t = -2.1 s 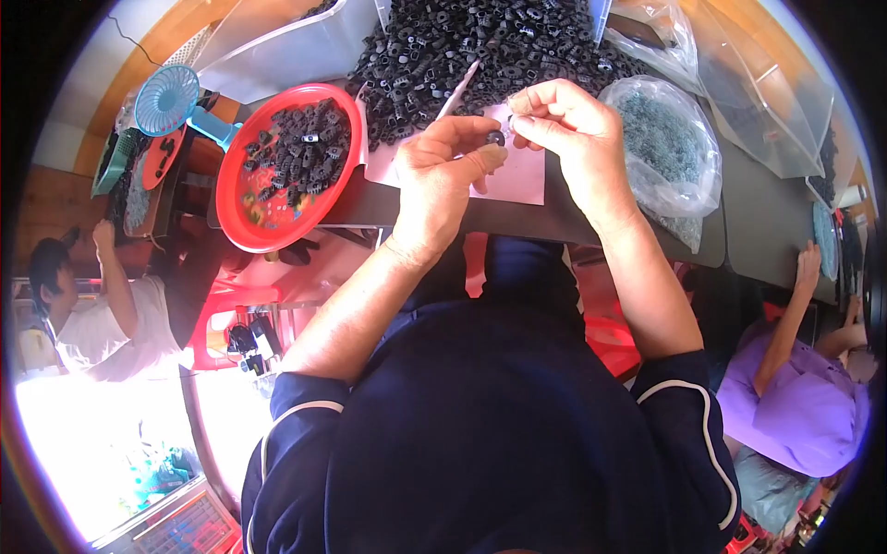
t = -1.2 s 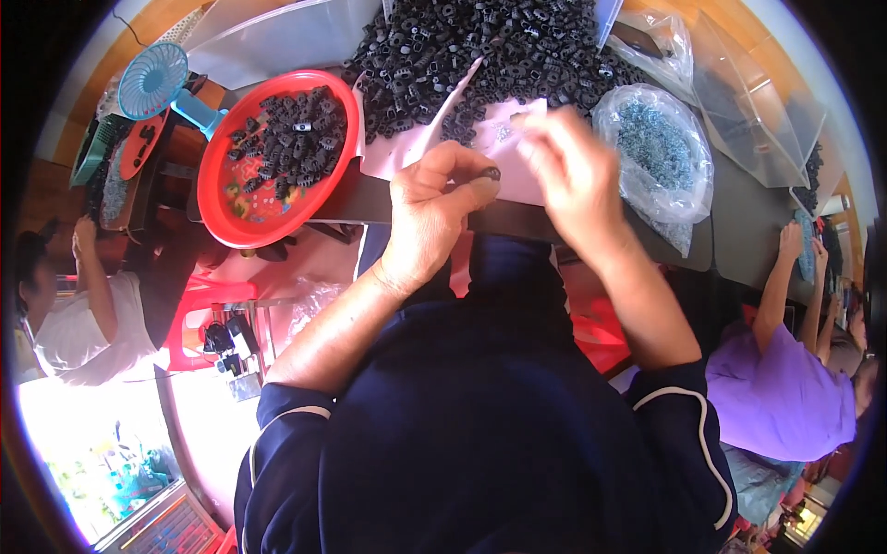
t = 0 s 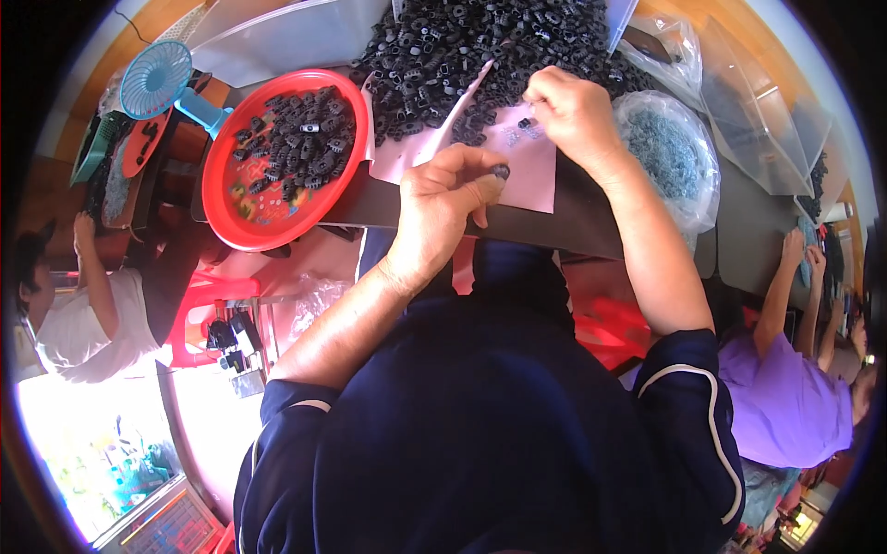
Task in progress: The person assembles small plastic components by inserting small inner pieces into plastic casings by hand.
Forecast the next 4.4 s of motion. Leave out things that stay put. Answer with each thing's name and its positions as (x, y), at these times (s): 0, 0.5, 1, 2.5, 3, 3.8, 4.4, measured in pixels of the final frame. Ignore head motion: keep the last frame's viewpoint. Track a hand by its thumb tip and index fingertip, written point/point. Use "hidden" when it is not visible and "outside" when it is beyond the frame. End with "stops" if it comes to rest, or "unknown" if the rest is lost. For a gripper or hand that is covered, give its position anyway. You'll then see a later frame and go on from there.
left hand: (499, 183)/(501, 173) (492, 168)/(494, 160) (495, 172)/(496, 166) (496, 167)/(495, 163) (444, 146)/(446, 135) (544, 124)/(543, 117) (578, 140)/(576, 133)
right hand: (533, 102)/(532, 97) (515, 151)/(508, 142) (511, 154)/(499, 150) (507, 181)/(509, 155) (504, 175)/(506, 139) (662, 170)/(663, 156) (623, 165)/(626, 145)

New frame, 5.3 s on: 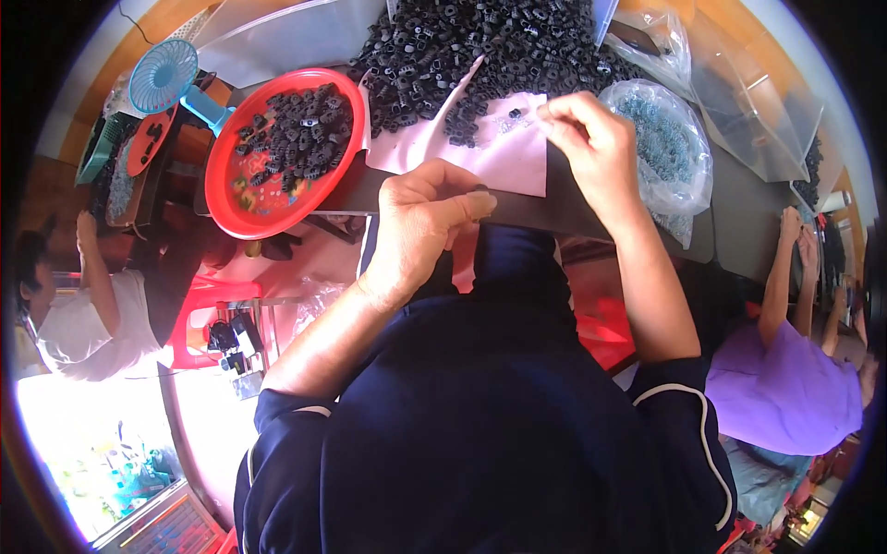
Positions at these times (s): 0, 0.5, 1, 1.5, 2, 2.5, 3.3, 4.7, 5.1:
black plastic casing: (481, 190) (465, 205) (465, 207) (461, 198) (457, 180) (471, 177) (483, 184) (478, 141) (479, 151)
small black plastic insert: (514, 114) hidden hidden hidden hidden hidden (514, 117) (487, 124) (482, 143)
left hand: (488, 199)/(480, 195) (472, 215)/(467, 210) (473, 221)/(468, 209) (466, 209)/(460, 202) (460, 192)/(459, 179) (478, 190)/(475, 177) (482, 198)/(481, 185) (477, 149)/(475, 143) (473, 153)/(477, 149)
right hand: (543, 123)/(547, 120) (509, 111)/(511, 102) (490, 128)/(494, 122) (487, 138)/(484, 133) (483, 158)/(494, 148) (484, 179)/(499, 170) (526, 112)/(533, 107) (498, 120)/(489, 115) (490, 140)/(481, 134)

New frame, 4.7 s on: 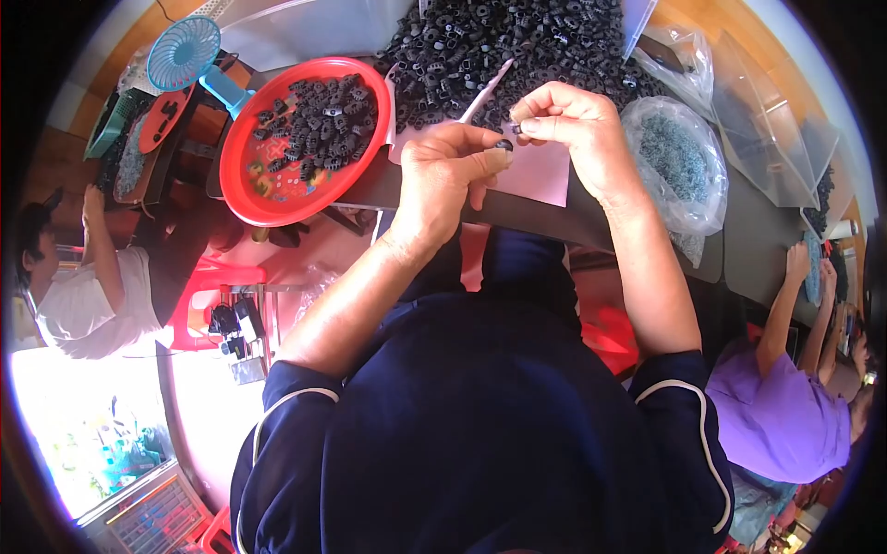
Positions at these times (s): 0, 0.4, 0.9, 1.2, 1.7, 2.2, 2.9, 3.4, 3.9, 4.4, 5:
black plastic casing: (504, 145) (504, 155) (507, 155) (511, 156) (510, 154) (502, 142) (485, 146) hidden hidden hidden hidden
small black plastic insert: (516, 129) (510, 148) (512, 150) (510, 147) (508, 142) (505, 138) hidden hidden hidden hidden hidden
left hand: (503, 153)/(501, 146) (498, 156)/(502, 153) (502, 159)/(503, 156) (506, 160)/(506, 154) (505, 161)/(502, 160) (497, 153)/(496, 149) (480, 148)/(480, 142) (446, 131)/(448, 115) (530, 188)/(532, 178) (530, 186)/(531, 177) (539, 167)/(540, 156)
right hand: (527, 126)/(517, 120) (517, 146)/(508, 139) (522, 146)/(512, 137) (526, 147)/(511, 138) (506, 159)/(498, 145) (514, 154)/(518, 122) (501, 170)/(506, 158) (612, 133)/(604, 127) (602, 134)/(599, 132) (600, 131)/(593, 124) (591, 132)/(587, 126)

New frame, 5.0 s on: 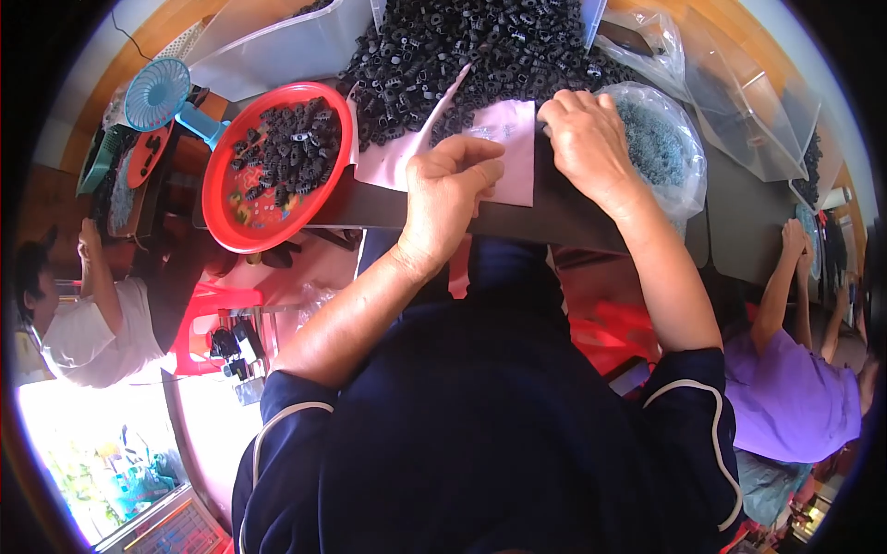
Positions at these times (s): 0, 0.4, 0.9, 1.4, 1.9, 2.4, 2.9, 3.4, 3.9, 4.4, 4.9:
black plastic casing: hidden (502, 144) (482, 170) hidden hidden hidden hidden hidden hidden hidden hidden
left hand: (501, 169)/(502, 158) (497, 148)/(501, 145) (470, 152)/(474, 157) (478, 137)/(482, 135) (488, 153)/(484, 148) (494, 148)/(482, 133) (496, 135)/(485, 118) (489, 175)/(487, 171) (487, 121)/(497, 134) (490, 138)/(501, 114) (505, 160)/(508, 93)
right hand: (556, 127)/(552, 122) (513, 150)/(515, 140) (520, 131)/(521, 122) (527, 123)/(523, 116) (518, 136)/(511, 129) (523, 132)/(515, 128) (531, 117)/(524, 112) (522, 124)/(518, 119) (508, 133)/(507, 125) (527, 112)/(535, 106) (512, 137)/(522, 124)

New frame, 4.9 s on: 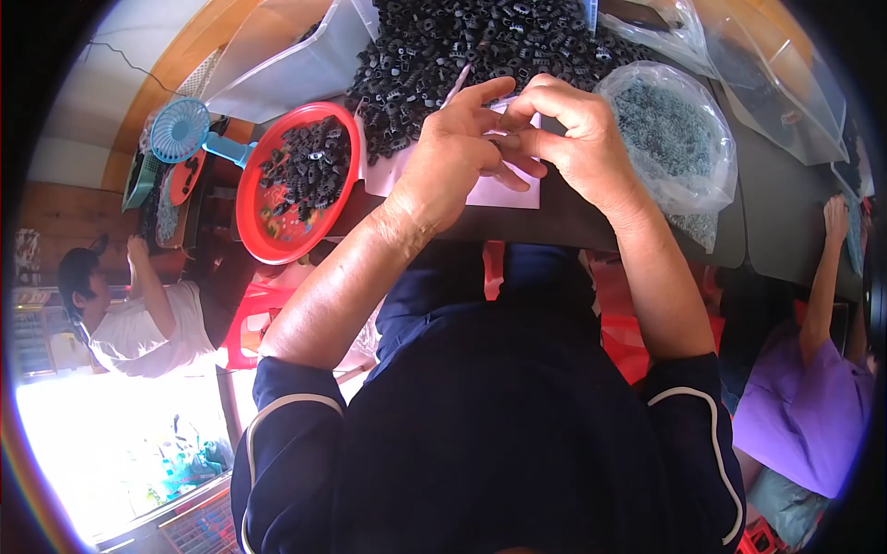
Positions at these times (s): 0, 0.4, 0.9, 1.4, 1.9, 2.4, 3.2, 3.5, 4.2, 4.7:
black plastic casing: hidden hidden hidden (489, 167) (485, 167) (486, 153) (524, 150) (518, 154) (509, 167) (504, 172)
left hand: (503, 162)/(506, 90) (500, 171)/(516, 99) (492, 173)/(499, 96) (484, 181)/(492, 100) (482, 175)/(482, 103) (460, 124)/(493, 100) (521, 159)/(525, 145) (514, 160)/(518, 153) (511, 180)/(512, 169) (505, 182)/(508, 176)
right hand: (509, 137)/(518, 122) (505, 146)/(503, 129) (505, 146)/(515, 131) (503, 156)/(512, 143) (500, 155)/(509, 139) (519, 136)/(526, 129) (529, 142)/(540, 138) (530, 148)/(535, 142) (524, 164)/(522, 154) (524, 130)/(521, 123)

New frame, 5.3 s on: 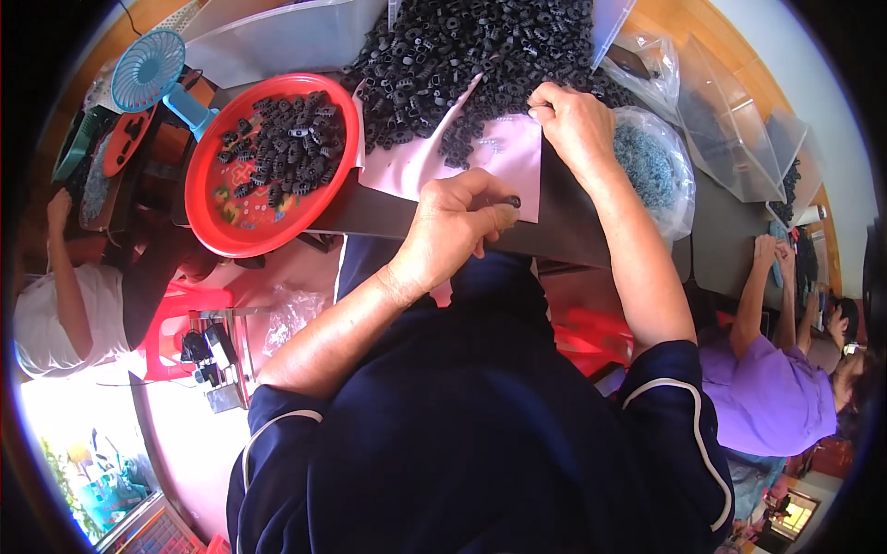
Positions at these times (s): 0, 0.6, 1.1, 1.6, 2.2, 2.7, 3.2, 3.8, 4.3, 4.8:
black plastic casing: (513, 202) (511, 200) (509, 199) (509, 200) (501, 186) (500, 179) (499, 180) (499, 181) (500, 184) (507, 181)
left hand: (512, 214)/(511, 205) (510, 213)/(510, 204) (510, 210)/(508, 201) (509, 212)/(507, 202) (501, 195)/(503, 187) stops
right hand: (537, 107)/(539, 106) (542, 110)/(544, 108) (528, 123)/(523, 114) (522, 128)/(531, 126) (518, 136)/(525, 137) (516, 165)/(513, 174) (516, 164)/(508, 173) (513, 165)/(507, 175) (512, 174)/(512, 170) (524, 175)/(513, 161)

